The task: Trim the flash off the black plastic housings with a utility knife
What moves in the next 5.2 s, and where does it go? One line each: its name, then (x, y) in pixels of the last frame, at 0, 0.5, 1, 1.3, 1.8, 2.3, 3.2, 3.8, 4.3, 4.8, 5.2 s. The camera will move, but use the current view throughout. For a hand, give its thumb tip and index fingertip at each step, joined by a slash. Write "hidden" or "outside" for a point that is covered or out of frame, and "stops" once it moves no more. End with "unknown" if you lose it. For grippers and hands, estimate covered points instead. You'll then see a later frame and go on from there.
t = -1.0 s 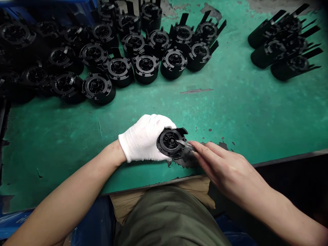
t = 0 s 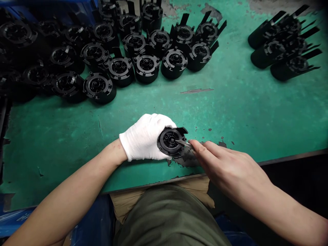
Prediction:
metal utility knife: (188, 144) (187, 141) (188, 145) (188, 144) (187, 144) (188, 145) (187, 144) (185, 140) (185, 136) (194, 130) (192, 140)
left hand: (174, 153)/(175, 134) (173, 154)/(175, 134) (174, 152)/(175, 133) (174, 152)/(175, 134) (174, 153)/(174, 133) (173, 153)/(174, 134) (172, 152)/(174, 133) (172, 155)/(174, 134) (172, 152)/(173, 134) (173, 164)/(170, 131) (175, 168)/(165, 135)
right hand: (209, 155)/(192, 143) (212, 148)/(192, 141) (198, 155)/(190, 142) (213, 158)/(192, 142) (204, 156)/(193, 143) (199, 156)/(191, 143) (215, 156)/(194, 143) (209, 135)/(187, 135) (200, 129)/(185, 130) (207, 134)/(193, 127) (202, 147)/(194, 138)

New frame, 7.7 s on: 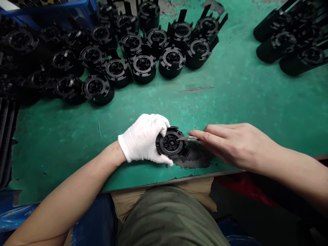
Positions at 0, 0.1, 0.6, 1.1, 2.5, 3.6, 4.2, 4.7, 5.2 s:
black plastic housing: (171, 143) (171, 143) (171, 143) (172, 143) (172, 143) (164, 127) (167, 133) stops
metal utility knife: (190, 138) (189, 138) (189, 138) (192, 135) (193, 138) (203, 127) (180, 137) (179, 138) (178, 141)
left hand: (172, 167)/(163, 136) (172, 167)/(163, 136) (172, 167)/(163, 136) (171, 166)/(163, 136) (172, 166)/(164, 136) (175, 158)/(153, 132) (173, 156)/(166, 129) (172, 155)/(166, 127) (175, 157)/(166, 128)
right hand: (205, 140)/(193, 134) (205, 141)/(192, 135) (215, 139)/(190, 135) (207, 137)/(193, 131) (214, 133)/(193, 131) (210, 135)/(196, 124) (188, 143)/(187, 138) (185, 142)/(189, 141) (186, 149)/(186, 146)

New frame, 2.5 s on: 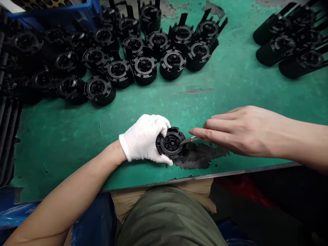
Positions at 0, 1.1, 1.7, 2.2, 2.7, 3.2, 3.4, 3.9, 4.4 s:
black plastic housing: (171, 143) (164, 128) (167, 134) stops
metal utility knife: (192, 139) (202, 128) (180, 138) (178, 139) (178, 142) (177, 139) (177, 137) (182, 141) (181, 141)
left hand: (171, 167)/(163, 136) (174, 158)/(153, 132) (173, 157)/(166, 130) (171, 156)/(166, 128) (175, 157)/(165, 129) (173, 157)/(167, 128) (172, 157)/(167, 126) (172, 156)/(166, 124) (174, 156)/(166, 127)
right hand: (213, 134)/(192, 132) (209, 136)/(196, 126) (187, 144)/(187, 138) (184, 143)/(188, 142) (185, 150)/(185, 147) (197, 139)/(185, 137) (191, 136)/(184, 135) (187, 147)/(189, 142) (186, 148)/(186, 143)

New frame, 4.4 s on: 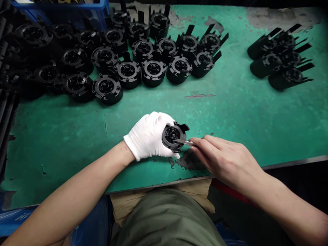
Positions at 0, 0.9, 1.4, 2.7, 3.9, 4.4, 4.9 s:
left hand: (180, 157)/(173, 128) (179, 158)/(172, 128) (178, 158)/(172, 127) (178, 160)/(179, 121) (182, 158)/(175, 138) (180, 158)/(179, 133) (182, 159)/(176, 136)
right hand: (193, 149)/(193, 145) (192, 147)/(192, 143) (198, 138)/(192, 141) (195, 145)/(191, 140) (197, 143)/(194, 141) (199, 144)/(195, 137) (196, 144)/(193, 141)

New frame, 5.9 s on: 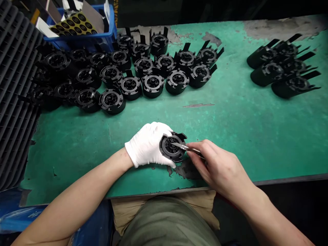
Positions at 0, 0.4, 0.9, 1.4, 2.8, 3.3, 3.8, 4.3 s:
metal utility knife: (188, 148) (183, 147) (182, 147) (199, 150) (185, 136) (186, 138) (185, 141) (184, 146)
left hand: (176, 170)/(172, 138) (175, 169)/(173, 139) (175, 168)/(174, 140) (177, 170)/(161, 139) (176, 164)/(176, 128) (176, 163)/(177, 129) (176, 161)/(178, 133) (175, 160)/(178, 131)
right hand: (191, 154)/(189, 149) (192, 153)/(188, 149) (195, 155)/(190, 153) (199, 157)/(196, 149) (191, 138)/(185, 133) (196, 141)/(187, 136) (205, 146)/(188, 140) (200, 154)/(187, 144)

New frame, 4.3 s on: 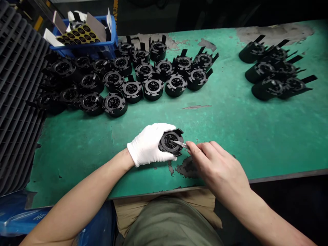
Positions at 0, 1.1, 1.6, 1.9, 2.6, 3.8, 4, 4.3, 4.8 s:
metal utility knife: (184, 146) (186, 140) (185, 137) (183, 136) (186, 137) (188, 142) (188, 143) (187, 144) (184, 147)
left hand: (176, 159)/(178, 132) (176, 161)/(178, 132) (178, 167)/(175, 130) (179, 166)/(173, 135) (176, 161)/(174, 126) (177, 162)/(176, 131) (177, 161)/(177, 135) (177, 160)/(178, 136) (176, 158)/(176, 136)
right hand: (200, 153)/(187, 144) (192, 145)/(188, 138) (191, 142)/(188, 136) (189, 138)/(185, 132) (191, 141)/(188, 136) (198, 146)/(191, 140) (204, 150)/(191, 143) (207, 151)/(192, 145) (196, 155)/(189, 147)

